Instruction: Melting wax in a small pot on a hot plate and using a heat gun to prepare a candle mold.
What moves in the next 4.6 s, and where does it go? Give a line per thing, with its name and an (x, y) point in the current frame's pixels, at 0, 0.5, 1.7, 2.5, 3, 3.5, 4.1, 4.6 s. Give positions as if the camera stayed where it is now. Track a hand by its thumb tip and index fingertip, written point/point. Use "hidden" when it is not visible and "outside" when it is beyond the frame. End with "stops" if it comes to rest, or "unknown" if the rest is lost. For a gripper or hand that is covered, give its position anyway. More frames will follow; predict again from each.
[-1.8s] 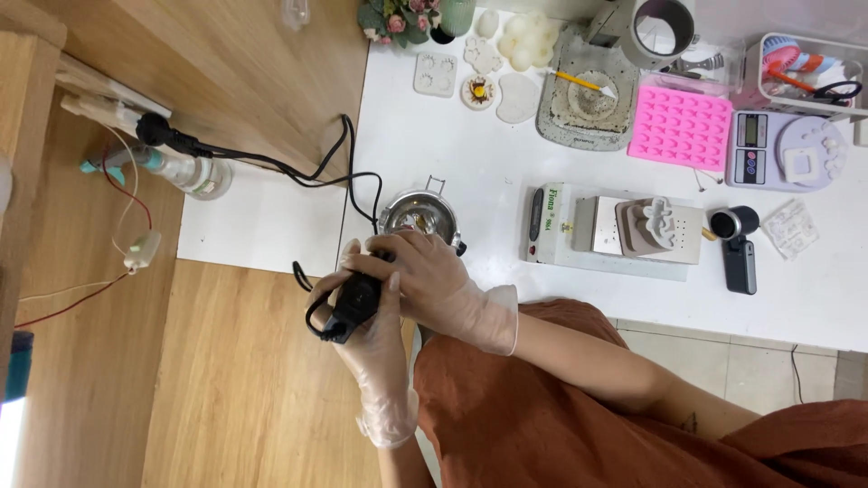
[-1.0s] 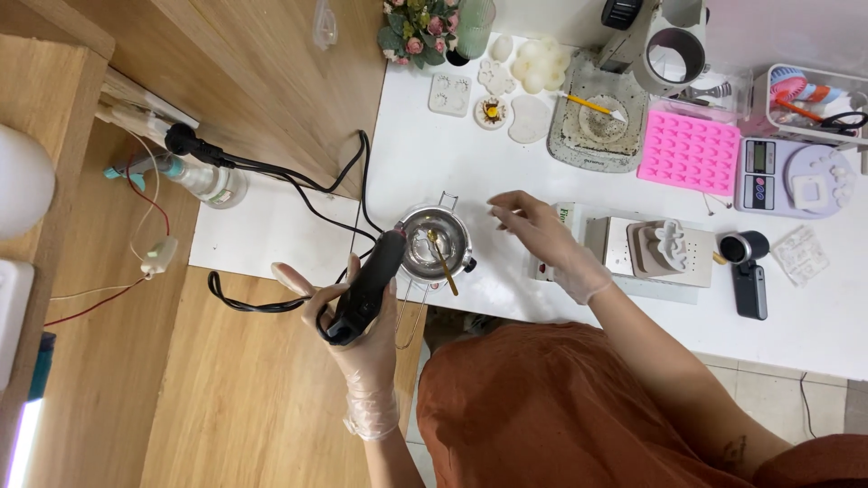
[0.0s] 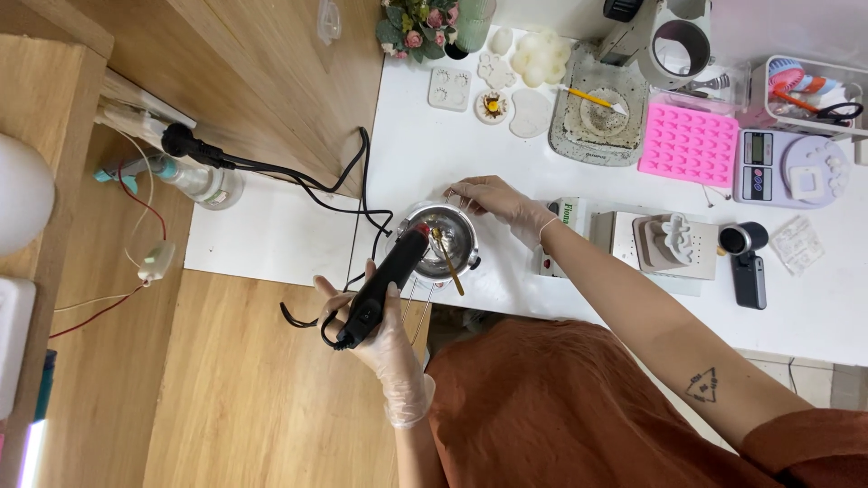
black heat gun with red nozzle: (385, 285) (383, 276) (395, 277) (412, 311) (414, 319) (400, 298) (406, 274) (399, 275)
left hand: (393, 285)/(343, 291) (387, 278)/(349, 282) (401, 278)/(363, 281) (418, 312)/(372, 325) (419, 321)/(376, 334) (398, 299)/(358, 305) (397, 277)/(369, 282) (391, 278)/(361, 280)
right hand: (453, 185)/(445, 199) (449, 185)/(444, 203) (461, 190)/(453, 206) (494, 208)/(487, 202) (508, 222)/(498, 221) (515, 224)/(502, 225) (499, 193)/(484, 193) (470, 189)/(461, 195)

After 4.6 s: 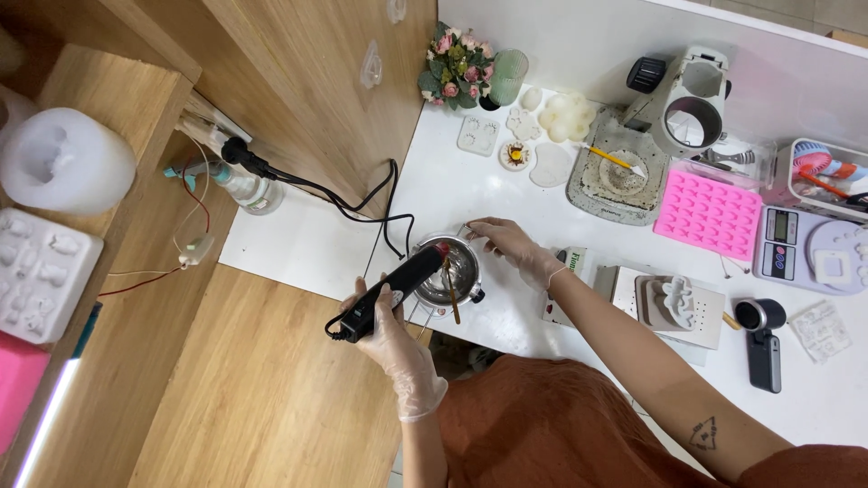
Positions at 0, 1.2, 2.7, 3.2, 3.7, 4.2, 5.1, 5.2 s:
black heat gun with red nozzle: (392, 291) (381, 286) (391, 285) (392, 287) (398, 279) (392, 283) (377, 282) (376, 282)
small steel pot with wire handle: (443, 270) (433, 267) (434, 265) (434, 265) (434, 265) (434, 265) (424, 266) (425, 265)
left hand: (383, 293)/(357, 292) (367, 289)/(350, 289) (374, 283)/(354, 285) (375, 282)/(354, 283) (389, 271)/(376, 270) (358, 274)/(353, 279) (335, 271)/(337, 271) (332, 272)/(334, 272)
right hand: (473, 224)/(466, 230) (464, 212)/(461, 228) (522, 211)/(506, 225) (527, 212)/(512, 225) (524, 215)/(512, 229) (524, 224)/(511, 235) (448, 226)/(439, 224) (447, 224)/(439, 223)

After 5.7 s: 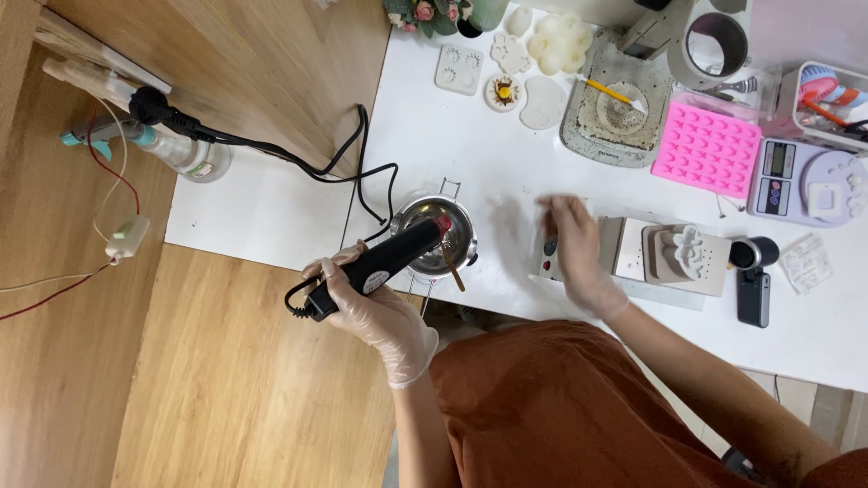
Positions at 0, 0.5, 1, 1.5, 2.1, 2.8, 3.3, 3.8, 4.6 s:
black heat gun with red nozzle: (380, 266) (381, 272) (401, 272) (388, 276) (366, 294) (344, 297) (349, 294) (355, 290) (379, 249)
small steel pot with wire handle: (435, 237) (435, 237) (452, 233) (453, 252) (455, 269) (443, 249) (442, 237) (435, 235) (431, 234)
left hand: (326, 262)/(334, 264) (327, 269)/(327, 261) (356, 257)/(346, 256) (346, 266)/(323, 265) (337, 290)/(303, 289) (326, 292)/(300, 303) (339, 289)/(327, 296) (359, 282)/(321, 278) (385, 232)/(345, 226)
right hand: (547, 207)/(529, 212) (423, 302)/(415, 305) (431, 295)/(419, 298) (486, 271)/(469, 307) (500, 260)/(496, 305) (492, 258)/(482, 295) (492, 253)/(479, 294) (487, 254)/(477, 296) (483, 251)/(473, 293)

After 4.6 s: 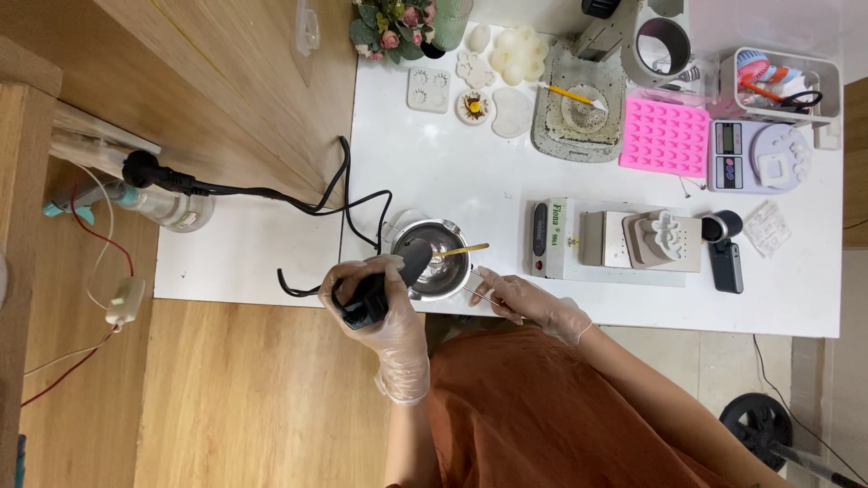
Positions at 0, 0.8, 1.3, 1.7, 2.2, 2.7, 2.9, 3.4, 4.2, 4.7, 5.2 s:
black heat gun with red nozzle: (388, 283) (393, 290) (375, 282) (379, 292) (358, 335) (295, 371) (294, 353) (300, 363) (315, 404) stops
thin gold stirring spoon: (452, 252) (452, 252) (452, 252) (452, 252) (452, 252) (452, 252) (452, 252) (440, 256) (435, 241) (438, 254) (460, 250)
left hand: (391, 265)/(352, 265) (384, 274)/(361, 277) (356, 275)/(356, 286) (358, 276)/(351, 283) (385, 305)/(357, 299) (359, 348)/(349, 329) (354, 347)/(353, 327) (364, 365)/(361, 323) (459, 346)/(418, 347) (479, 340)/(443, 341) (465, 318)/(485, 316)
right hand: (482, 267)/(477, 309) (483, 266)/(476, 305) (481, 268)/(477, 309) (480, 267)/(475, 307) (484, 268)/(474, 311) (466, 286)/(452, 329) (468, 290)/(454, 317) (466, 267)/(471, 242) (461, 255)/(455, 243) (465, 232)/(454, 238) (472, 242)/(466, 247)

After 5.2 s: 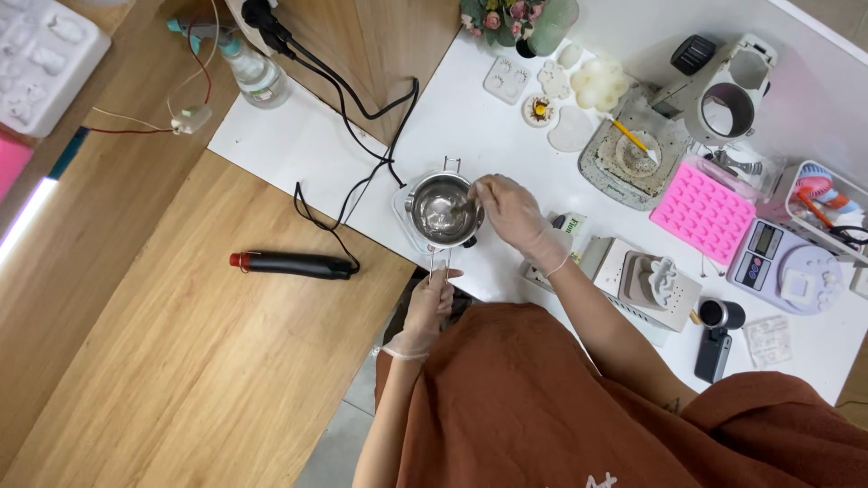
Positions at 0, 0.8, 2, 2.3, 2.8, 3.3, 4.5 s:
left hand: (441, 267)/(459, 276) (437, 271)/(414, 244) stops

